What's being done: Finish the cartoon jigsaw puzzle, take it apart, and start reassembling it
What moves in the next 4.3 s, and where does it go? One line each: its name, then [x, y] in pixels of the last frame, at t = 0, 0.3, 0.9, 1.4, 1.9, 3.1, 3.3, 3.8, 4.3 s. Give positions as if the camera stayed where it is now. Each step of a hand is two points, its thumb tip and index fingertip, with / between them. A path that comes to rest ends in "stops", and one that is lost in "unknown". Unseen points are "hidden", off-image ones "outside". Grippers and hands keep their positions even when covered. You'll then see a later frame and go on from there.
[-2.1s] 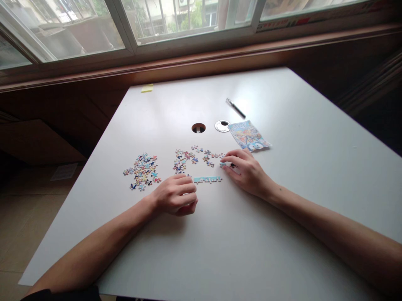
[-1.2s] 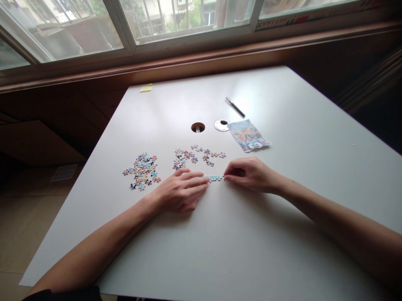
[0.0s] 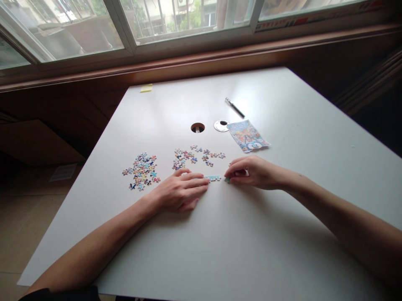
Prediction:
left hand: [195, 197]/[211, 190] [195, 197]/[211, 190] [195, 197]/[211, 190] [195, 198]/[211, 190] [196, 198]/[211, 189] [196, 199]/[212, 188] [195, 194]/[209, 187] [192, 185]/[199, 183] [192, 186]/[198, 183]

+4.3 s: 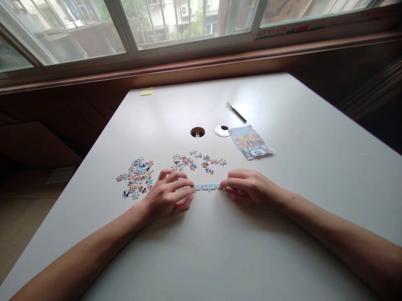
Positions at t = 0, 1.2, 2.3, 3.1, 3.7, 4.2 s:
left hand: [190, 195]/[196, 193] [183, 229]/[184, 229] [175, 178]/[177, 180] [162, 174]/[161, 175] [161, 174]/[159, 176] [192, 158]/[194, 161]
right hand: [230, 190]/[222, 190] [243, 177]/[236, 169] [236, 170]/[232, 171] [238, 174]/[234, 175] stops

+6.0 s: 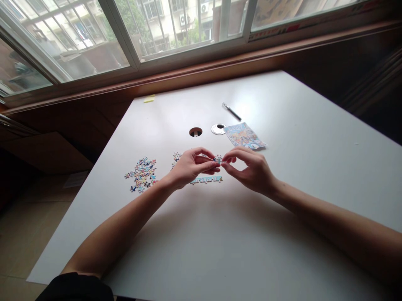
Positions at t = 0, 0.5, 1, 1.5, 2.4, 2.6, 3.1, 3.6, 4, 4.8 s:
light blue edge puzzle piece: [218, 159] [215, 170] [199, 184] [194, 185] stops
left hand: [221, 163]/[216, 160] [214, 172]/[211, 168] [182, 191]/[189, 189] [183, 194]/[193, 189] [183, 194]/[194, 188] [183, 194]/[194, 189] [184, 194]/[194, 188] [184, 195]/[195, 188] [184, 194]/[193, 187] [170, 210]/[168, 211]
right hand: [224, 163]/[224, 163] [222, 172]/[222, 173] [206, 184]/[207, 187] [198, 185]/[200, 187] [199, 185]/[199, 186] [200, 184]/[197, 185] [203, 186]/[195, 187] [204, 188]/[195, 188] [204, 188]/[194, 186] [229, 154]/[226, 152]

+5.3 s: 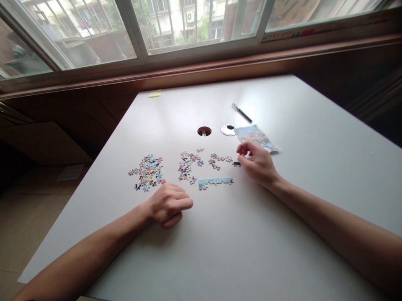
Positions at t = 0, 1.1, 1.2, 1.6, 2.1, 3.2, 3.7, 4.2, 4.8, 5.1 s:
multicolored puzzle piece: [192, 180] [192, 180] [192, 180] [192, 180] [193, 179] [194, 190] [183, 177] [187, 177] stops
left hand: [181, 211]/[176, 211] [182, 210]/[175, 211] [181, 210]/[175, 211] [181, 209]/[176, 212] [183, 190]/[194, 186] [192, 192]/[190, 189] [186, 176]/[186, 177] [197, 165]/[194, 167] [196, 155]/[202, 152] [174, 144]/[178, 147]

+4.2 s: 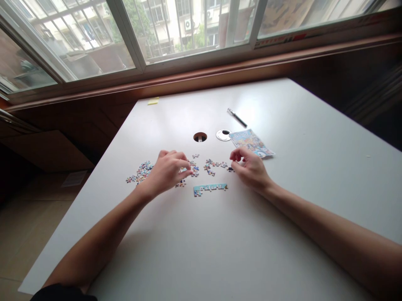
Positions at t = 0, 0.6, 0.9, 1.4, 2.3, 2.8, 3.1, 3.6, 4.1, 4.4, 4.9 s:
blue and pink edge puzzle piece: hidden hidden hidden hidden hidden hidden [178, 170] [178, 170] [175, 170] [174, 170] [194, 198]
left hand: [192, 171]/[190, 174] [191, 161]/[197, 158] [171, 151]/[174, 153] [173, 155]/[175, 158] [173, 157]/[175, 159] [173, 159]/[175, 160] [174, 159]/[175, 160] [177, 169]/[181, 171] [175, 171]/[177, 171] [174, 170]/[176, 171] [193, 203]/[198, 198]

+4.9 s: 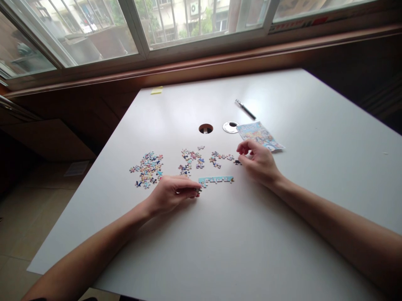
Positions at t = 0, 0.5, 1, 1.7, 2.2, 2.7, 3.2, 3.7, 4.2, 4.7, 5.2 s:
left hand: [198, 195]/[203, 190] [204, 195]/[205, 189] [201, 193]/[204, 189] [202, 192]/[206, 193] [199, 193]/[204, 193] [200, 194]/[205, 190] [199, 191]/[203, 190] [200, 193]/[204, 192] [201, 196]/[205, 190] [194, 202]/[185, 211] [187, 172]/[189, 170]
right hand: [242, 156]/[239, 153] [241, 156]/[239, 155] [242, 156]/[239, 155] [223, 186]/[210, 188] [223, 187]/[211, 188] [222, 189]/[210, 190] [222, 184]/[212, 184] [221, 184]/[214, 184] [221, 184]/[213, 185] [242, 161]/[235, 155] [237, 161]/[227, 157]

